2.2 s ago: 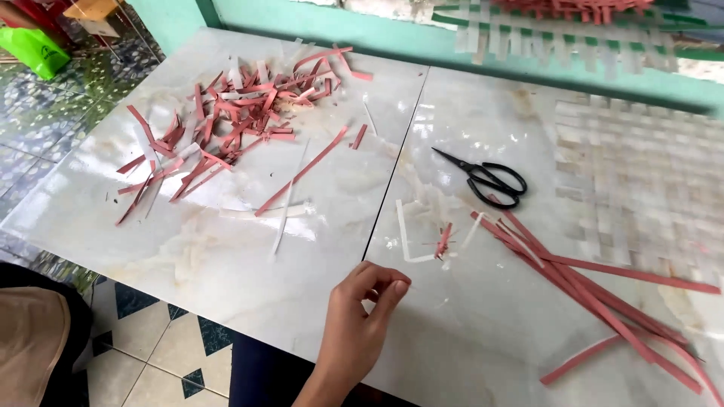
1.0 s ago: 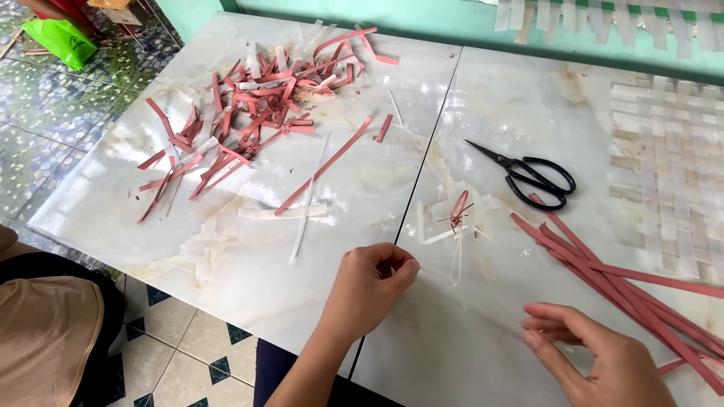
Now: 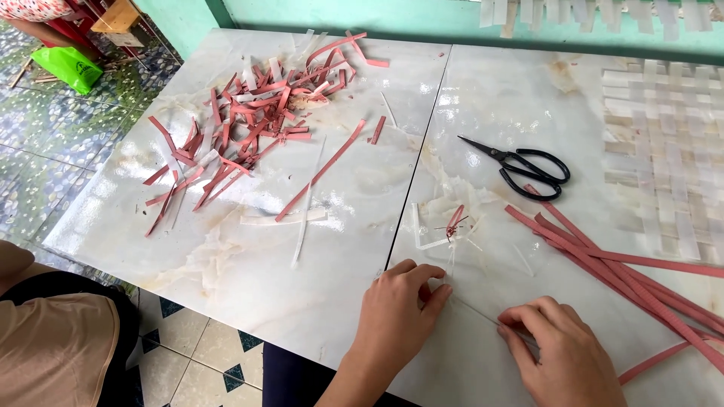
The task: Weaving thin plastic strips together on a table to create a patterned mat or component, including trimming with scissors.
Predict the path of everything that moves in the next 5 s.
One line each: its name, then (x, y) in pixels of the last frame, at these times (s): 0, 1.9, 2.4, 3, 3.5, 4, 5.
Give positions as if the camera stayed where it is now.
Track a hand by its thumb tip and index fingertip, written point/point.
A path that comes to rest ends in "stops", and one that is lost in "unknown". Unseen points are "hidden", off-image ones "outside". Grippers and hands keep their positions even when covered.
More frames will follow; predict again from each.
white plastic strip figure with a red loop: (451, 244) (445, 234) (456, 230) (443, 240) (431, 245) (434, 241) (449, 247)
left hand: (444, 289)/(445, 278) (480, 312)/(487, 313) (491, 305)/(496, 308) (473, 307)/(476, 319) (467, 306)/(464, 325) (467, 302)/(478, 313) (477, 315)/(474, 331)

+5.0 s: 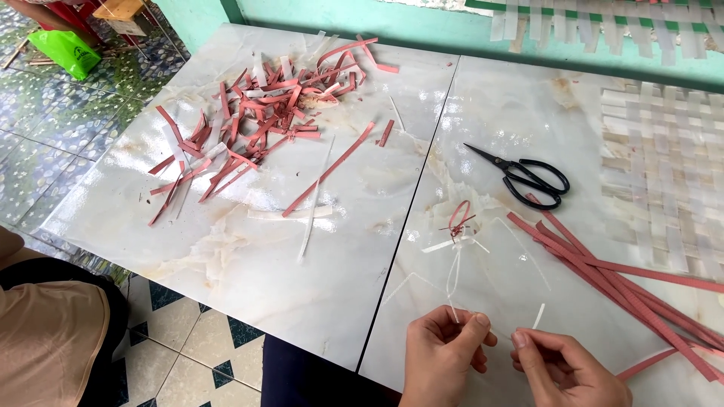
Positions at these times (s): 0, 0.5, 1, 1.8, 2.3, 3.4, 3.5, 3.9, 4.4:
white plastic strip figure with a red loop: (458, 251) (456, 254) (459, 252) (458, 249) (459, 250) (442, 237) (459, 233) (454, 224) (438, 231)
left hand: (485, 318)/(481, 333) (485, 317)/(480, 334) (486, 314)/(479, 333) (481, 313)/(476, 331) (484, 312)/(479, 330) (490, 322)/(490, 339) (490, 323)/(493, 341) (490, 320)/(482, 334) (482, 316)/(472, 338)
right hand: (517, 333)/(517, 338) (523, 327)/(537, 318) (526, 332)/(530, 336) (520, 333)/(521, 337) (534, 328)/(526, 330) (499, 324)/(485, 352) (501, 326)/(488, 345) (504, 327)/(492, 342) (498, 327)/(490, 341)

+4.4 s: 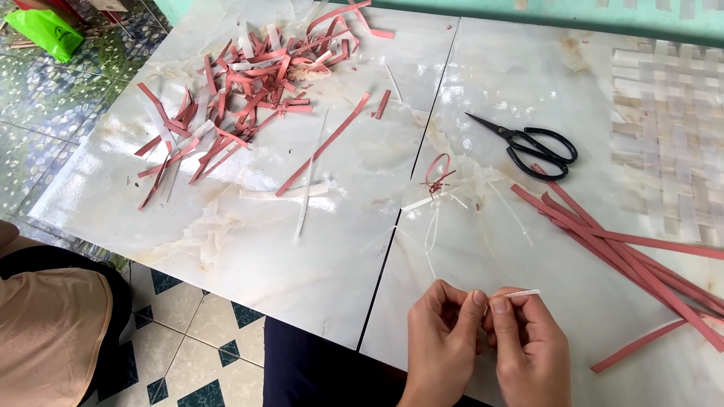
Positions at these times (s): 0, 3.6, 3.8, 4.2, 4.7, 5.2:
white plastic strip figure with a red loop: (437, 205) (391, 214) (385, 218) (386, 216) (397, 211) (396, 221)
left hand: (483, 292)/(473, 314) (454, 288)/(453, 293) (415, 285)/(445, 270) (423, 281)/(437, 282) (422, 281)/(440, 287) (414, 281)/(433, 283)

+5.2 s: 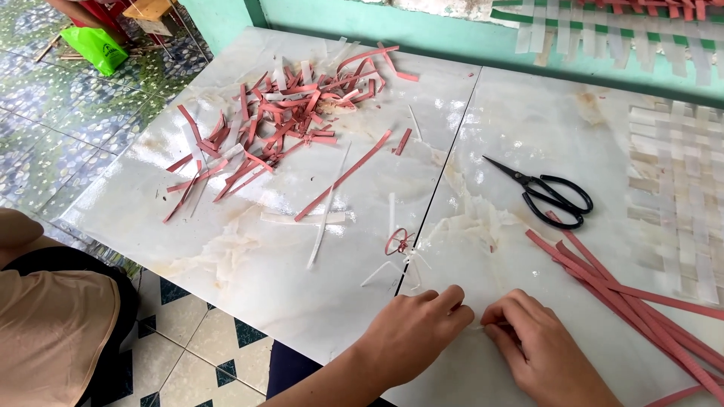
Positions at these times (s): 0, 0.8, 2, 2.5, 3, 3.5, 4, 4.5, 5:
white plastic strip figure with a red loop: (411, 259) (429, 253) (428, 241) (429, 245) (424, 247) (422, 248) (424, 248) (425, 244) (430, 254)
black scissors: (536, 187) (536, 187) (536, 187) (534, 172) (592, 324) (524, 295) (513, 288) (535, 291) (523, 280)
left hand: (425, 321)/(444, 326) (424, 321)/(449, 325) (451, 308)/(456, 315) (448, 304)/(450, 311) (433, 323)/(453, 328) (453, 327)/(465, 321) (451, 320)/(465, 327) (445, 321)/(458, 327) (465, 316)/(478, 327)
right hand: (488, 327)/(485, 332) (492, 323)/(495, 337) (580, 209)/(570, 200) (563, 192)/(561, 197) (556, 307)/(541, 359) (502, 287)/(498, 321) (491, 286)/(494, 311) (510, 285)/(496, 332) (501, 280)/(511, 318)

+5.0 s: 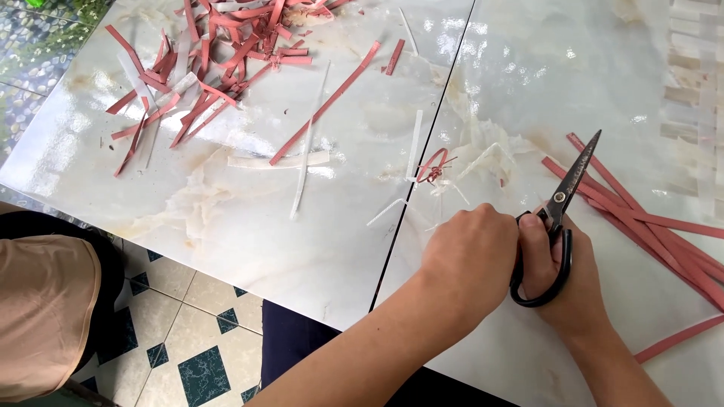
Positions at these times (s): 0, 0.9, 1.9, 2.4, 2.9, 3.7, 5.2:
white plastic strip figure with a red loop: (439, 191) (431, 180) (437, 171) (432, 173) (441, 171) stops
black scissors: (553, 215) (539, 224) (561, 219) (541, 223) (551, 223) (552, 221) (559, 224)
left hand: (480, 259)/(495, 270) (477, 252)/(485, 269) (465, 248)/(477, 251) (490, 244)/(494, 258) (487, 244)/(490, 256) stops
right hand: (527, 216)/(537, 259) (518, 223)/(517, 259) (535, 218)/(515, 271) (520, 224)/(520, 247) (529, 224)/(532, 256) (529, 219)/(534, 254) (532, 221)/(526, 259)

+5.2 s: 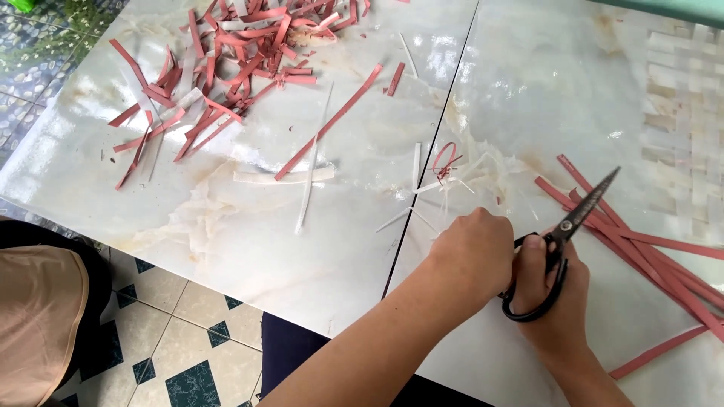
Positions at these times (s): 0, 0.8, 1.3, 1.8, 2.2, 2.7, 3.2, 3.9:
white plastic strip figure with a red loop: (446, 189) (445, 189) (444, 190) (398, 182) (418, 155) (448, 194) (407, 206) (603, 163)
black scissors: (557, 241) (543, 242) (717, 157) (598, 132) (605, 132) stops
left hand: (489, 257)/(490, 268) (496, 253)/(494, 267) (457, 269)/(475, 271) (451, 251)/(457, 258) (444, 269)/(488, 272) (550, 318)/(548, 324) (566, 302)/(559, 318) (574, 314)/(559, 333)
right hand: (532, 238)/(526, 274) (526, 243)/(528, 265) (689, 146)/(692, 207) (606, 143)/(621, 146) (552, 286)/(528, 275) (588, 314)/(565, 312) (579, 323)/(550, 336) (569, 330)/(564, 331)

